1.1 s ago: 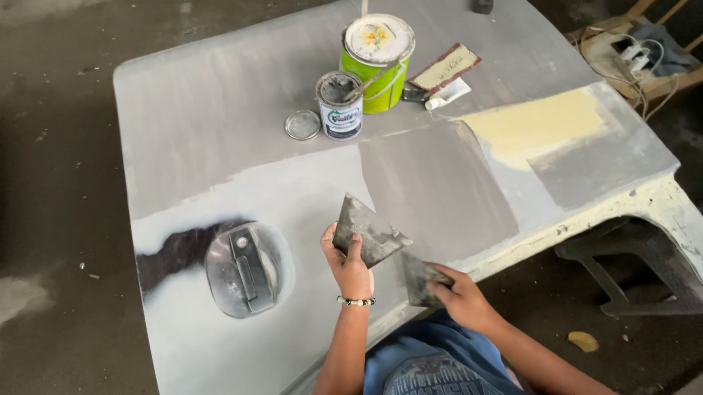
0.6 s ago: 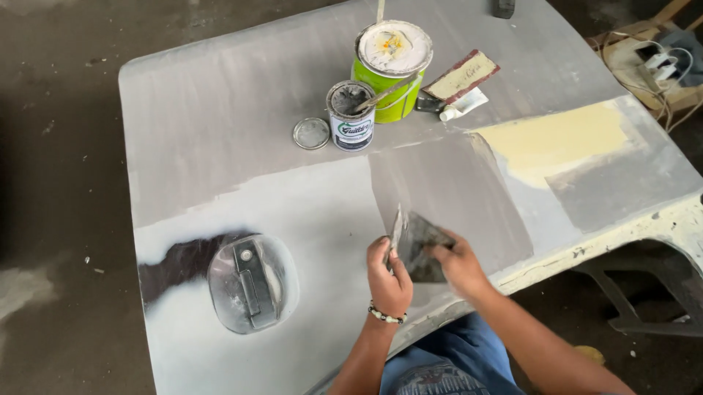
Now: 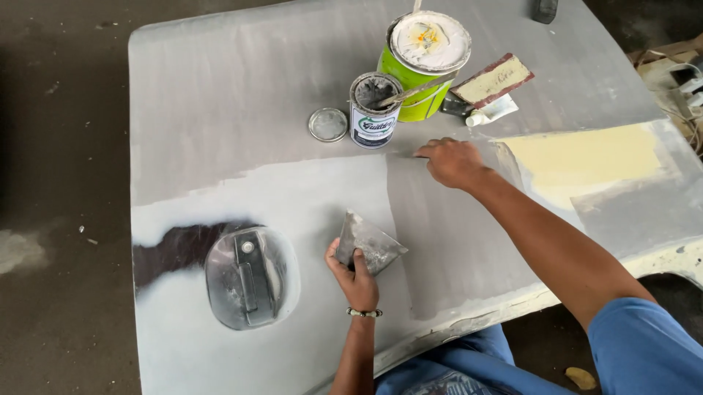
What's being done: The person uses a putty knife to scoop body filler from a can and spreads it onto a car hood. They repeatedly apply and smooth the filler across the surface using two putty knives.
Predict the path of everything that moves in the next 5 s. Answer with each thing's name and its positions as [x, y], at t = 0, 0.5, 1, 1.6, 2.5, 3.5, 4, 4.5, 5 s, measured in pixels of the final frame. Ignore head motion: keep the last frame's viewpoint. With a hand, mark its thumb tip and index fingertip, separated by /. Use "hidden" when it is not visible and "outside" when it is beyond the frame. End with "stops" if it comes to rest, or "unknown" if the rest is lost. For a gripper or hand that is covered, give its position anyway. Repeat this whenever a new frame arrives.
metal putty knife: [367, 244] [370, 239] [374, 240] [372, 244] [368, 256] [399, 245] [394, 223] [394, 205] [351, 165]
metal putty knife: [415, 155] [413, 158] [424, 188] [443, 241] [456, 323] [457, 254] [448, 225] [445, 245] [423, 197]
left hand: [357, 252]/[338, 240] [359, 247]/[341, 234] [363, 247]/[345, 233] [362, 250]/[344, 236] [359, 260]/[342, 244] [387, 249]/[371, 230] [385, 227]/[372, 208] [382, 208]/[367, 192] [336, 167]/[330, 167]
right hand: [436, 164]/[417, 157] [432, 163]/[412, 156] [440, 198]/[420, 185] [450, 261]/[430, 244] [470, 336]/[449, 316] [463, 259]/[456, 239] [454, 225]/[450, 211] [451, 241]/[446, 225] [428, 192]/[423, 183]

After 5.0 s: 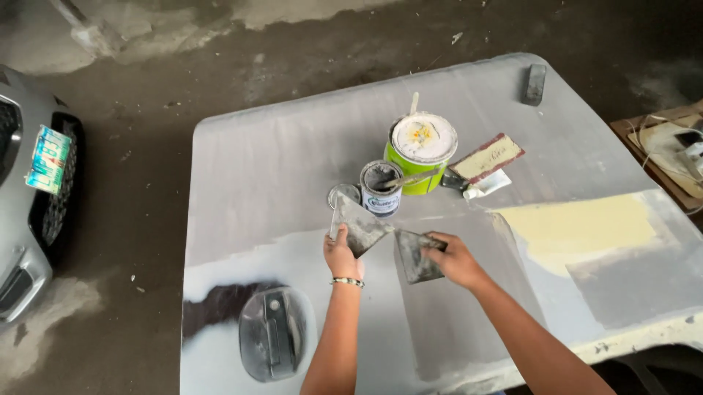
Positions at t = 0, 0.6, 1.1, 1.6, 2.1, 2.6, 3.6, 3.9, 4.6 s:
metal putty knife: [356, 224] [367, 193] [493, 267] [538, 274] [530, 268] [574, 274] [544, 266] [577, 262] [584, 268]
metal putty knife: [418, 256] [403, 228] [526, 319] [562, 323] [595, 321] [599, 281] [594, 320] [605, 297] [610, 299]
small open filler can with stirring stick: [381, 188] [391, 185] [545, 260] [590, 273] [608, 263] stops
left hand: [342, 226]/[337, 225] [352, 188]/[357, 185] [474, 252]/[473, 246] [519, 260]/[516, 257] [510, 256]/[506, 259] [565, 275]/[564, 263] [532, 262]/[525, 243] [565, 272]/[559, 252] [561, 239]/[597, 259]
right hand: [422, 252]/[419, 242] [406, 221]/[406, 208] [539, 323]/[533, 314] [575, 323]/[570, 311] [603, 322]/[599, 308] [600, 313]/[606, 289] [606, 318]/[601, 308] [600, 312]/[605, 278] [616, 323]/[609, 290]

